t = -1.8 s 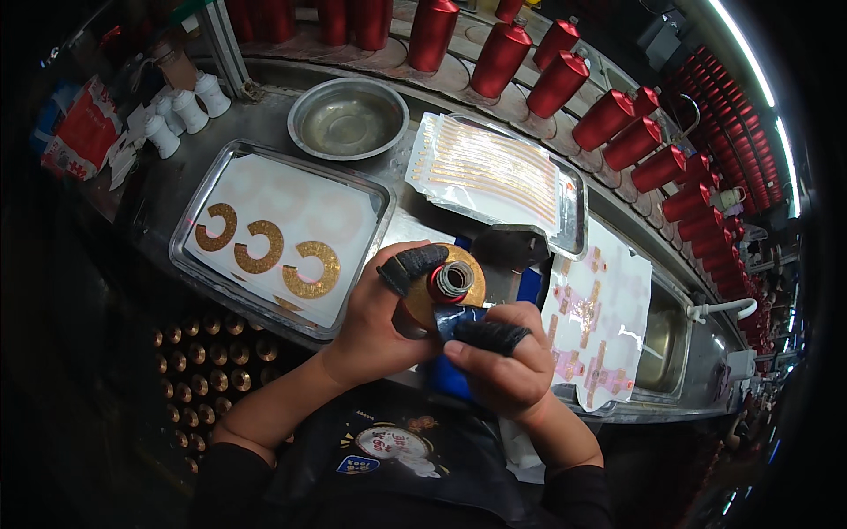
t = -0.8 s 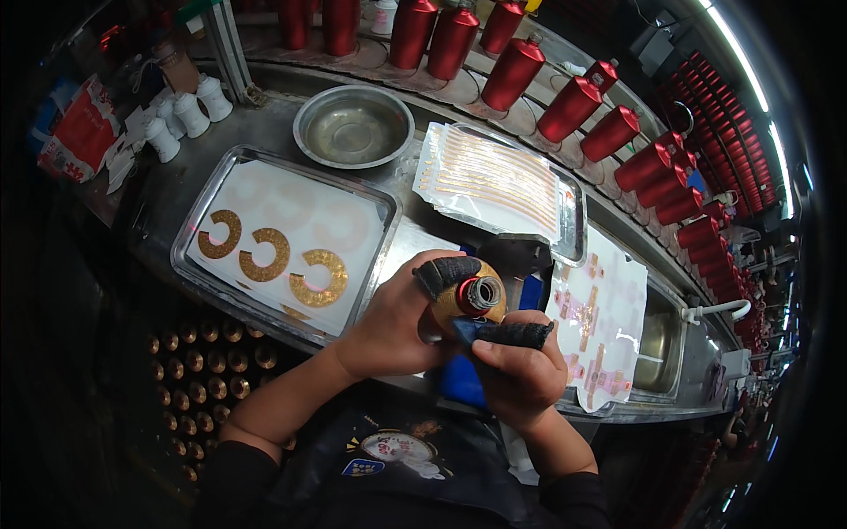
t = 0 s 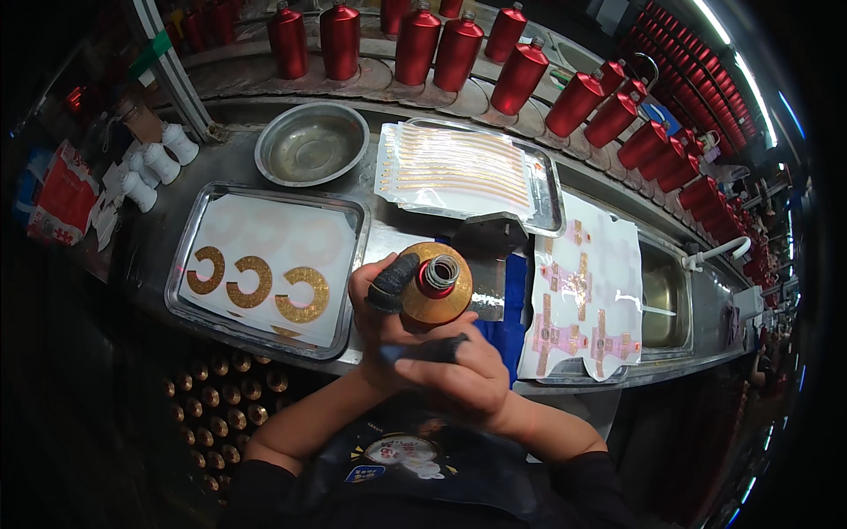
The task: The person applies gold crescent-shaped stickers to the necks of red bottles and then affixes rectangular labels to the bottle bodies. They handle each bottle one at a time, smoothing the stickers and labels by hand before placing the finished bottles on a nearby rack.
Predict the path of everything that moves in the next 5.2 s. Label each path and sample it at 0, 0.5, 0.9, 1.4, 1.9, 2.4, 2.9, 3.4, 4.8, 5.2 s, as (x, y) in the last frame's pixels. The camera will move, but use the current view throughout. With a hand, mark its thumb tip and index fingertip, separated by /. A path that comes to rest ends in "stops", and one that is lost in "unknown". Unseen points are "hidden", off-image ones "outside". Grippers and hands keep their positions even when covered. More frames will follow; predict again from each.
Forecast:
red bottle with gold shoulder: (431, 287) (426, 293) (415, 297) (418, 301) (424, 284) (419, 272) (500, 317) (501, 303) stops
dark blue scraper card: (404, 353) (471, 339) (476, 244) (423, 226) (462, 318) (469, 379) (515, 367) (544, 358) (544, 420) (547, 419)
left hand: (462, 320)/(408, 263) (455, 324)/(409, 263) (424, 355)/(420, 253) (423, 354)/(390, 235) (443, 329)/(406, 257) (442, 312)/(399, 234) (534, 296)/(481, 269) (392, 187)/(351, 181) (472, 370)/(459, 363) (474, 387)/(470, 311)
right hand: (419, 378)/(401, 361) (463, 338)/(470, 315) (464, 243)/(472, 224) (403, 243)/(403, 222) (460, 339)/(458, 329) (474, 364)/(468, 345) (506, 348)/(525, 293) (529, 319)/(532, 282) (523, 374)/(531, 376) (528, 377)/(534, 380)

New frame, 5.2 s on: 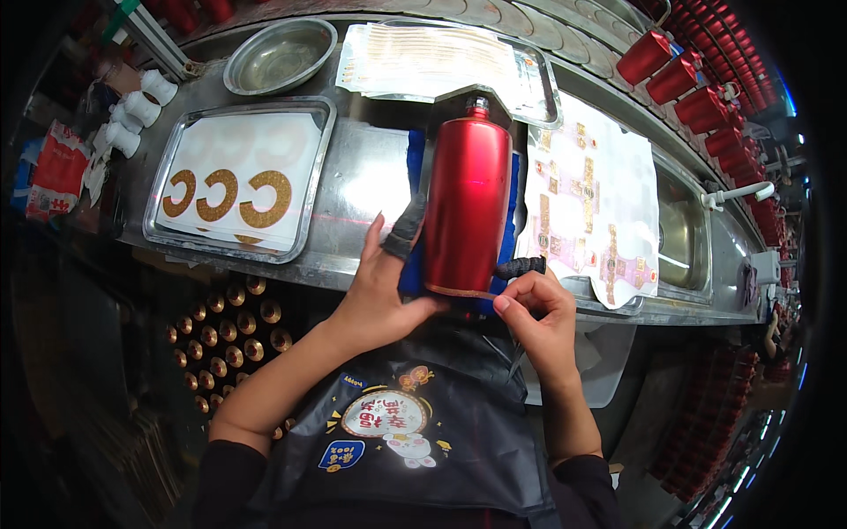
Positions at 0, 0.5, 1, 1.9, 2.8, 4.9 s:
dark blue scraper card: (517, 357) (529, 354) (512, 348) (484, 348) (483, 351) (496, 353)
left hand: (436, 304)/(426, 212) (446, 292)/(422, 198) (445, 287)/(418, 201) (442, 287)/(414, 207) (443, 292)/(411, 208) (402, 312)/(421, 291)
right hand: (499, 300)/(507, 305) (506, 293)/(518, 302) (497, 286)/(507, 297) (462, 290)/(487, 294) (460, 293)/(484, 294) (483, 293)/(491, 298)

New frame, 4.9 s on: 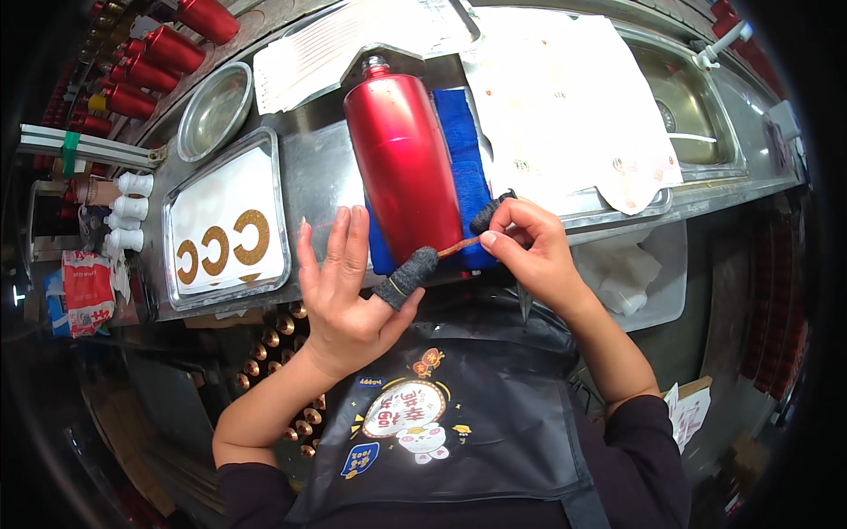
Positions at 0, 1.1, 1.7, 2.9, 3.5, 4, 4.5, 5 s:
dark blue scraper card: (524, 300) (531, 328) (524, 309) (523, 307) (532, 318) (525, 306) (523, 322) (529, 309)
thin gold strip sticker: (457, 247) (439, 261) (459, 249) hidden (444, 259) (465, 249) (439, 261) (457, 253)
left hand: (406, 291)/(413, 262) (401, 290)/(392, 258) (416, 276)/(434, 256) (436, 263)/(441, 239) (406, 290)/(397, 258) (420, 273)/(434, 254) (412, 274)/(402, 241) (411, 277)/(425, 257)
right hand: (483, 238)/(496, 242) (482, 262)/(494, 260) (480, 246)/(491, 247) (476, 246)/(482, 245) (491, 258)/(500, 258) (484, 243)/(491, 245) (484, 263)/(488, 261) (488, 245)/(495, 248)

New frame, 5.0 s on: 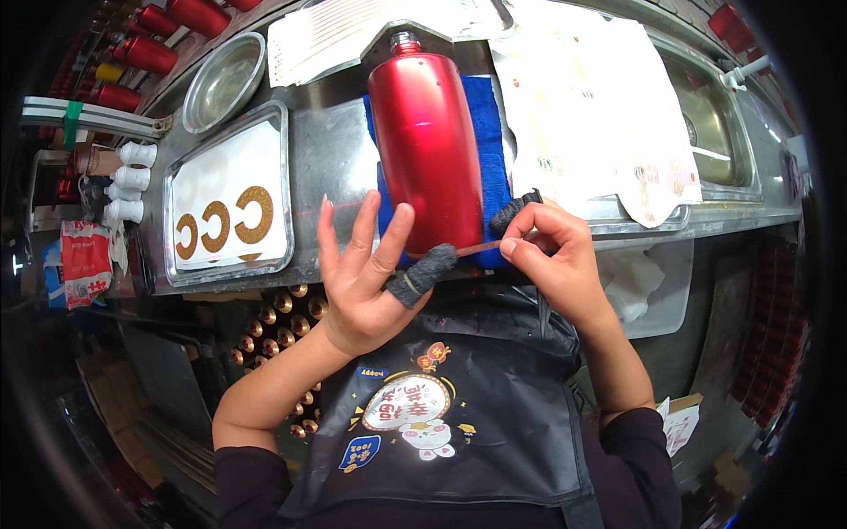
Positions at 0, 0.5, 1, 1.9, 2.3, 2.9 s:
dark blue scraper card: (543, 315) (532, 331) (537, 316) (530, 317) (528, 312) hidden
thin gold strip sticker: (472, 249) (446, 256) (463, 252) (456, 255) stops
left hand: (421, 270)/(439, 251) (430, 270)/(404, 213) (418, 275)/(430, 249) (415, 277)/(418, 253) (447, 263)/(463, 235) (413, 258)/(384, 193)
right hand: (505, 244)/(512, 247) (492, 262)/(501, 264) (499, 248)/(506, 250) (494, 249)/(501, 252) (489, 244)/(496, 248) (432, 261)/(484, 223)

